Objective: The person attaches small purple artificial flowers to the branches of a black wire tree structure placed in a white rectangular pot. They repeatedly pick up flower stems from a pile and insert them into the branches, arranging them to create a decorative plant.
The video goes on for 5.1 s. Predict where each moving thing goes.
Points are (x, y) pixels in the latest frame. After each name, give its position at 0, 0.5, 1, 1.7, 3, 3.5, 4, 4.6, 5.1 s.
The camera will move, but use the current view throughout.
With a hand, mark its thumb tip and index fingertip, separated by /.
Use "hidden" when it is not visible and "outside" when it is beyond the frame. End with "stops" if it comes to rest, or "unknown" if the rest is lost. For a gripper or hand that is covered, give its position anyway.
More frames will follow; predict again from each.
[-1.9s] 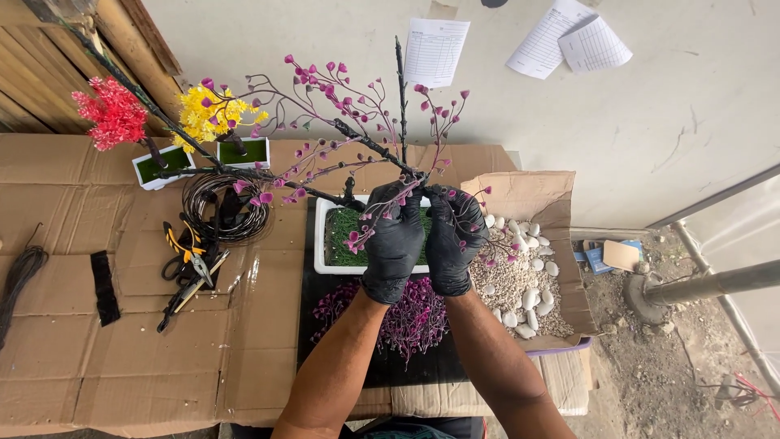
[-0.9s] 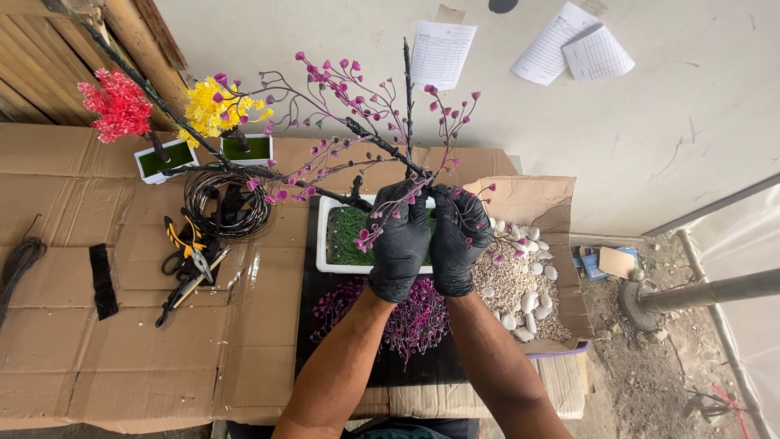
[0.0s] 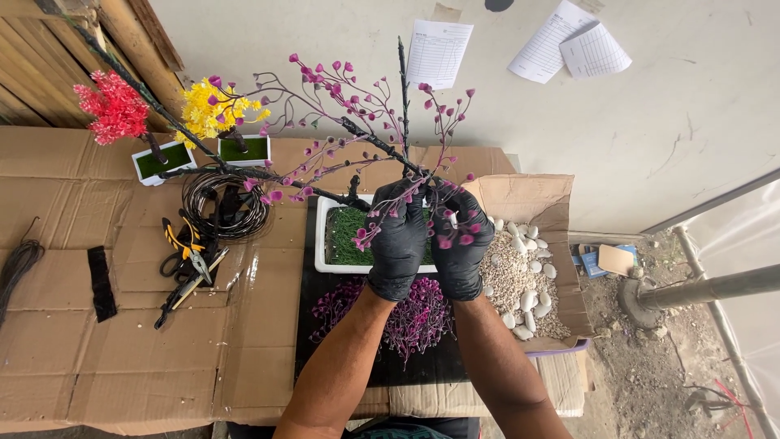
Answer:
purple flower sprig: (453, 217) (452, 220) (500, 203) (525, 175) (511, 180) (505, 183) (507, 186) (499, 198) (489, 203)
right hand: (440, 203)/(447, 185) (455, 194)/(451, 183) (449, 185)/(449, 185) (502, 218)/(497, 214) (452, 199)/(453, 208) (444, 193)/(443, 193) (420, 194)/(422, 194) (436, 188)/(432, 194) (419, 194)/(431, 187)

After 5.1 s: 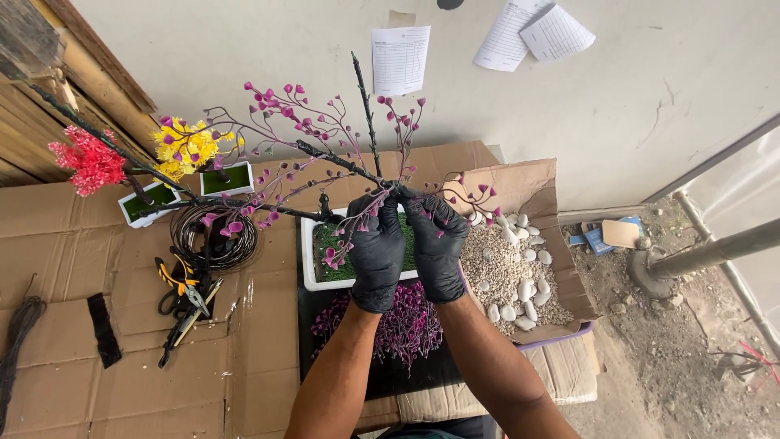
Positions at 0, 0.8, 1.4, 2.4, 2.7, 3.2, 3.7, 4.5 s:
purple flower sprig: (461, 202) (466, 176) (451, 197) (460, 196) (449, 203) (445, 200) (437, 226) (448, 208)
right hand: (391, 203)/(401, 194) (402, 199)/(400, 196) (395, 206)/(407, 199) (395, 197)/(399, 198) (398, 204)/(407, 194) (398, 204)/(407, 199) (406, 211)/(418, 201) (397, 198)/(411, 191)

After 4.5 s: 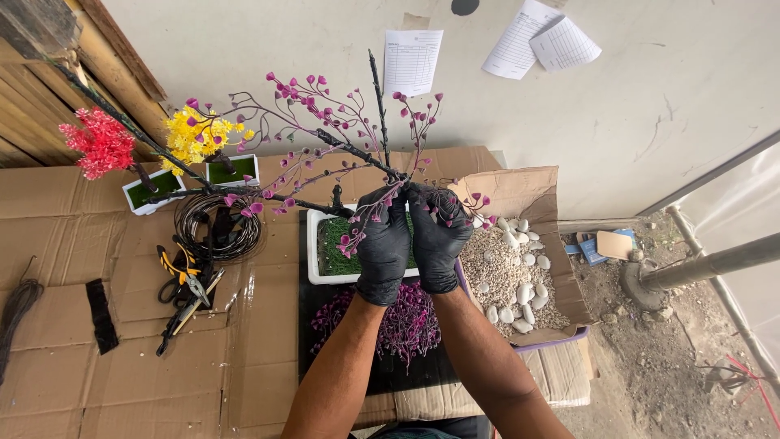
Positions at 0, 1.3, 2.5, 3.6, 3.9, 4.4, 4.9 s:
purple flower sprig: hidden hidden hidden (449, 322) (433, 329) (428, 336) (418, 341)
left hand: (405, 184)/(402, 187) (405, 186)/(402, 185) (340, 380)/(312, 365) (386, 359)/(385, 343) (403, 373)/(401, 359) (405, 368)/(405, 365) (400, 371)/(403, 367)
right hand: (406, 195)/(421, 189) (433, 198)/(439, 185) (427, 394)/(432, 358) (422, 346)/(428, 338) (409, 352)/(411, 345) (410, 354)/(409, 347) (401, 365)/(402, 354)

